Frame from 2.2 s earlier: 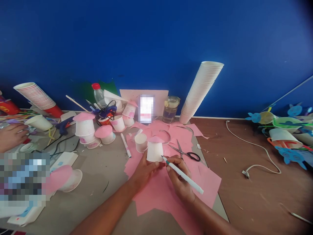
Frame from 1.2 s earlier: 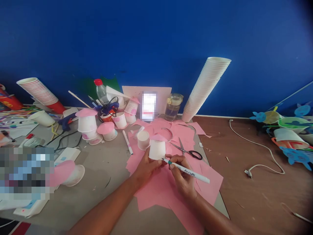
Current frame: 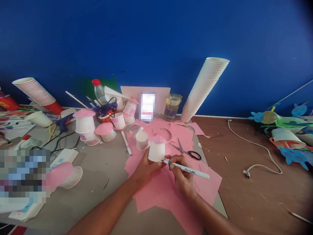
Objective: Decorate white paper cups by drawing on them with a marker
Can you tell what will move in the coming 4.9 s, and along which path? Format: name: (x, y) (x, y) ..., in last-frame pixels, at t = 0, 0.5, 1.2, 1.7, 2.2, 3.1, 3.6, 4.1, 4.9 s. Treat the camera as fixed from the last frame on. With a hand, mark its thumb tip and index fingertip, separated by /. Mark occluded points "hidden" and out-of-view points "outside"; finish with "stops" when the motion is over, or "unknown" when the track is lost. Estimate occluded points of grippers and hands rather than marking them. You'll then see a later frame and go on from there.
left hand: (164, 162)/(161, 147) (163, 161)/(160, 147) (162, 161)/(160, 149) (161, 160)/(160, 149) (161, 160)/(160, 150) (157, 157)/(159, 149) (161, 160)/(159, 146) stops

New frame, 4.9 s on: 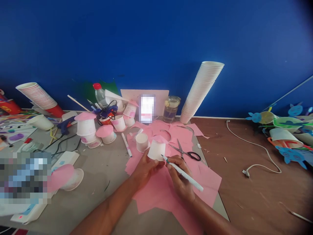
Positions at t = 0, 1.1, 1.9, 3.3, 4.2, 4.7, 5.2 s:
left hand: (160, 160)/(159, 150) (158, 158)/(158, 146) stops

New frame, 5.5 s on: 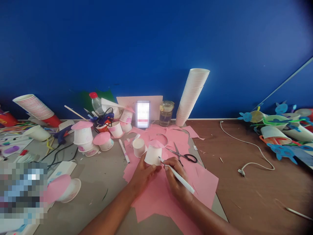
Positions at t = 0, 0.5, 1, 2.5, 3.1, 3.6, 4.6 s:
right hand: (168, 167)/(164, 166) (167, 167)/(164, 167) (167, 169)/(164, 171) (167, 169)/(164, 171) (168, 167)/(166, 171) (166, 169)/(162, 172) (171, 163)/(169, 158)

